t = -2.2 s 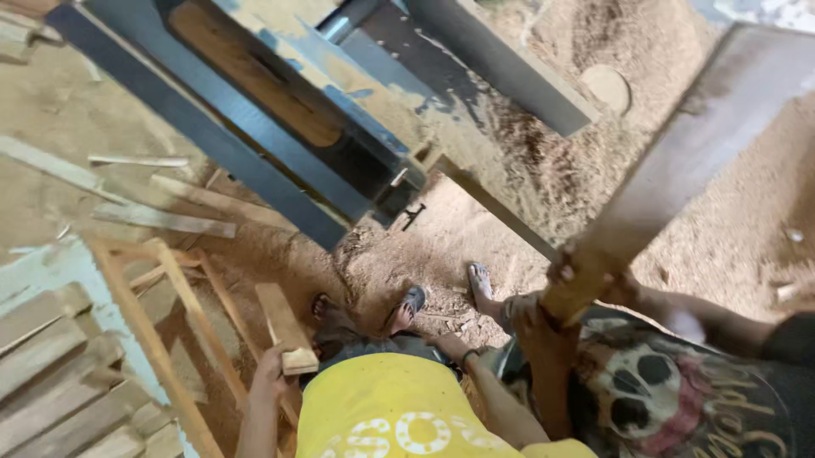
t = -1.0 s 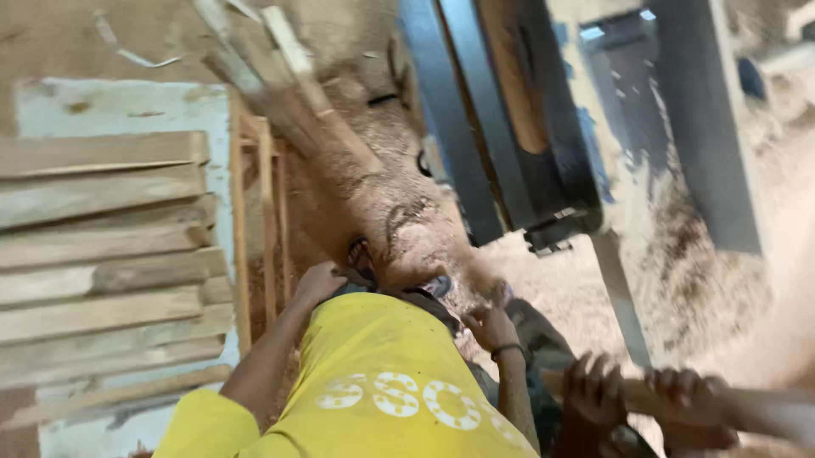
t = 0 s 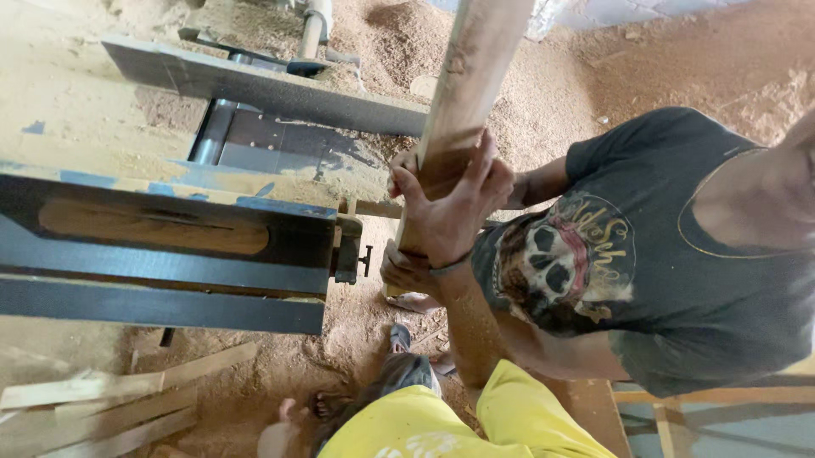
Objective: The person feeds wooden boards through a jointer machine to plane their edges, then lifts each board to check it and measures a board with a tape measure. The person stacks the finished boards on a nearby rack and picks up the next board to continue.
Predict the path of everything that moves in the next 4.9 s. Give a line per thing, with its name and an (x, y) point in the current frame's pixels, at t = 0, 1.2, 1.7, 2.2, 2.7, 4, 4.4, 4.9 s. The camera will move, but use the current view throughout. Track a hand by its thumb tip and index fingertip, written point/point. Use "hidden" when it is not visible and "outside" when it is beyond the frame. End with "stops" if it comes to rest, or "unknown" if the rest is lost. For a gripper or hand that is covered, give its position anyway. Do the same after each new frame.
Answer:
pale wooden board with dark stains: (461, 108) (349, 97) (313, 158) (263, 231) (144, 284) (173, 116) (135, 126) (164, 139)
left hand: (311, 407)/(310, 396) (323, 330)/(309, 309) (349, 338)/(284, 304) (318, 368)/(269, 335) (250, 355)/(268, 349) (274, 201)/(225, 178) (211, 151)/(150, 143) (221, 152)/(168, 156)
right hand: (397, 177)/(491, 138) (385, 106)/(280, 60) (333, 190)/(251, 128) (244, 272)/(161, 202) (195, 329)/(157, 314) (168, 20)/(113, 42) (134, 56)/(82, 86) (177, 107)/(122, 109)

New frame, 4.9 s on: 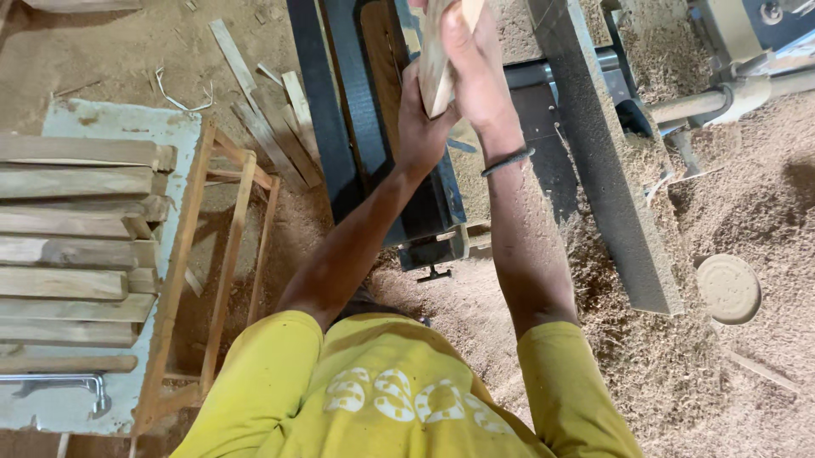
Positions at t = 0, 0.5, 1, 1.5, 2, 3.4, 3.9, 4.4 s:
pale wooden board with dark stains: (442, 45) (435, 40) (427, 24) outside (412, 11) (419, 26) outside (228, 73)
left hand: (468, 99)/(436, 59) (452, 94)/(418, 52) (437, 70)/(414, 40) outside outside (427, 66)/(412, 31) outside (246, 63)/(248, 72)
right hand: (453, 26)/outside (411, 50)/(413, 28) (414, 22)/(416, 26) outside (379, 16)/outside (407, 25)/(421, 36) outside (274, 93)/(275, 66)

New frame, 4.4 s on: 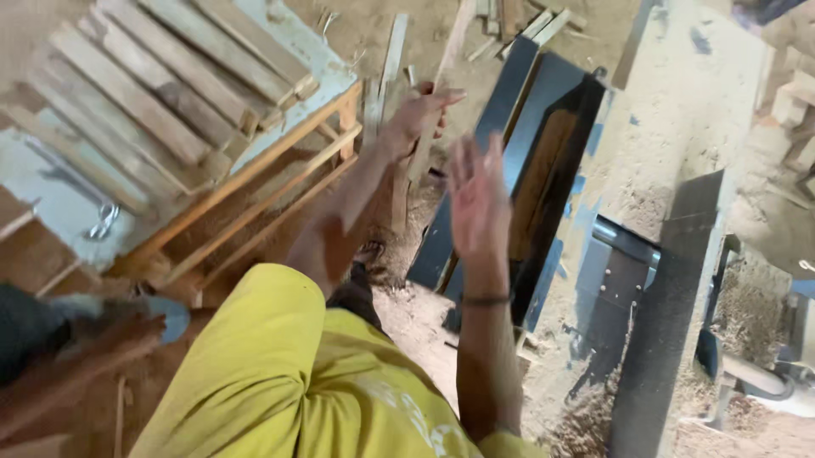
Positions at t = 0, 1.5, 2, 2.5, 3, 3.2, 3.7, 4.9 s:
pale wooden board with dark stains: (439, 95) (401, 139) stops
pinkish tan wooden board: (172, 57) (172, 61) (482, 132) (659, 362) (649, 206) (645, 202) (624, 214) (635, 146)
left hand: (463, 102)/(449, 103) (207, 109)/(207, 111) (344, 234)/(369, 224) (471, 197)/(493, 175) (612, 246)/(622, 178) (610, 247)/(615, 190) (582, 246)/(589, 203) (605, 180)/(608, 152)
right hand: (495, 157)/(498, 131) (338, 218)/(333, 211) (420, 174)/(433, 127) (580, 344)/(631, 303) (634, 190)/(655, 177) (616, 200)/(639, 179) (594, 209)/(616, 198) (616, 154)/(631, 133)

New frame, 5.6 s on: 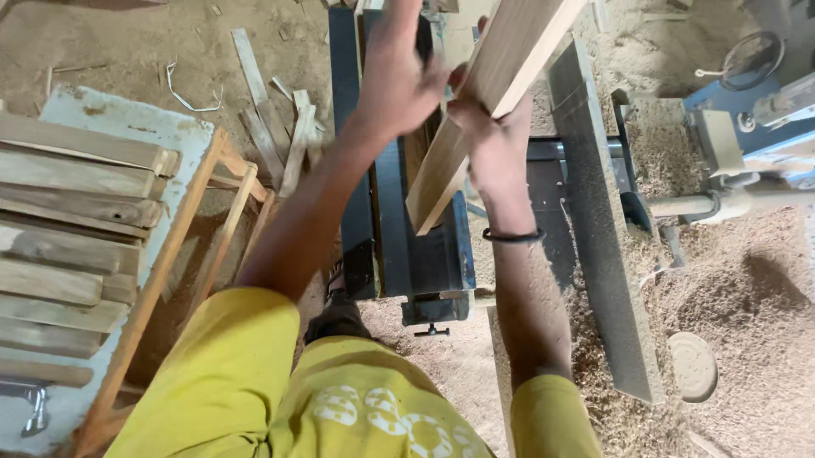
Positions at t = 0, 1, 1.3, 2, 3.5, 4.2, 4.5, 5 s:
pinkish tan wooden board: (490, 89) (455, 112) (443, 115) (403, 36) (303, 159) stops
tan wood-grain board: (79, 142) (79, 142) (79, 142) (79, 142) (65, 141) (27, 131) (61, 163) (383, 118)
left hand: (447, 73)/(441, 9) (467, 171)/(462, 142) (467, 139)/(456, 107) outside (147, 162)/(145, 131) (140, 116)/(130, 132) outside (263, 275)/(287, 228)
right hand: (456, 114)/(462, 65) (457, 152)/(457, 122) (449, 118)/(449, 92) unknown

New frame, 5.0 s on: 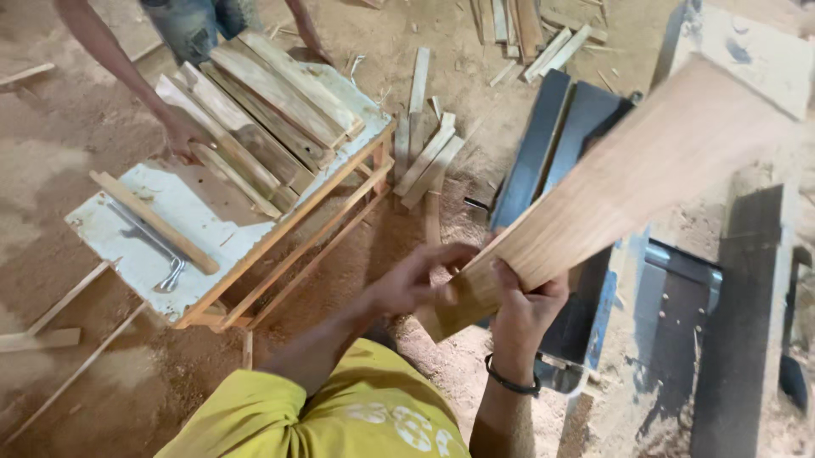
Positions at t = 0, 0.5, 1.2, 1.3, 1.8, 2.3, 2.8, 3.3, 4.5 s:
tan wood-grain board: (599, 191) (708, 255) (685, 254) (685, 254) (693, 236) (683, 201) (706, 135) (743, 242) (667, 227)
left hand: (457, 277)/(482, 246) (626, 304)/(639, 231) (643, 275)/(651, 244) (642, 276)/(650, 248) (651, 261)/(659, 224) (655, 225)/(661, 192) (692, 153)/(695, 118) (684, 176)/(697, 146) (639, 253)/(644, 226)
right hand: (497, 258)/(520, 237) (658, 251)/(699, 217) (642, 253)/(670, 233) (644, 254)/(661, 241) (665, 242)/(679, 215) (663, 203)/(674, 197) (674, 139)/(683, 127) (691, 232)/(723, 194) (646, 231)/(655, 228)

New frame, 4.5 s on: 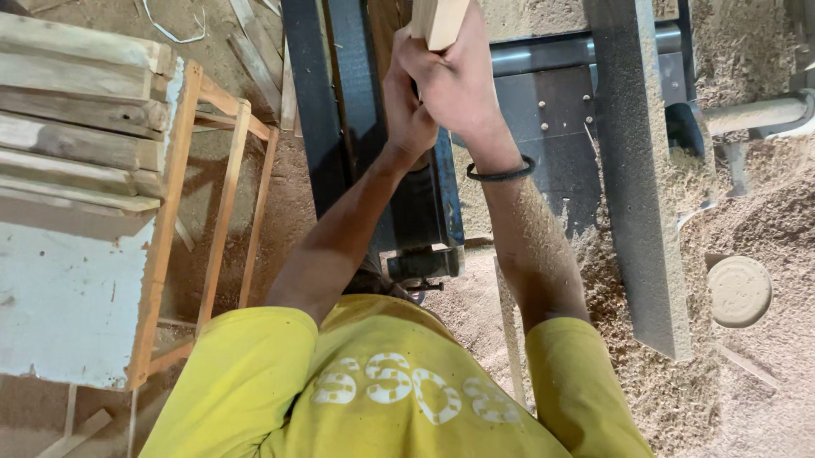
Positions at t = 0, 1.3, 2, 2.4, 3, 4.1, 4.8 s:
tan wood-grain board: (439, 23) outside (285, 46) (285, 46) (285, 46) hidden hidden
pale greyish wooden board: (76, 195) (76, 195) (76, 195) (76, 195) (52, 217) (308, 165) (481, 19)
left hand: (446, 73)/(436, 32) outside (292, 265)/(280, 258) (188, 167)/(194, 176) (72, 221)/(94, 224) (263, 265)/(314, 228) (485, 87)/(448, 1)
right hand: (415, 44)/(420, 35) (408, 187)/(397, 166) (302, 323)/(293, 314) (255, 287)/(248, 278) (238, 264)/(235, 256) (226, 218)/(233, 171) (439, 30)/(449, 14)

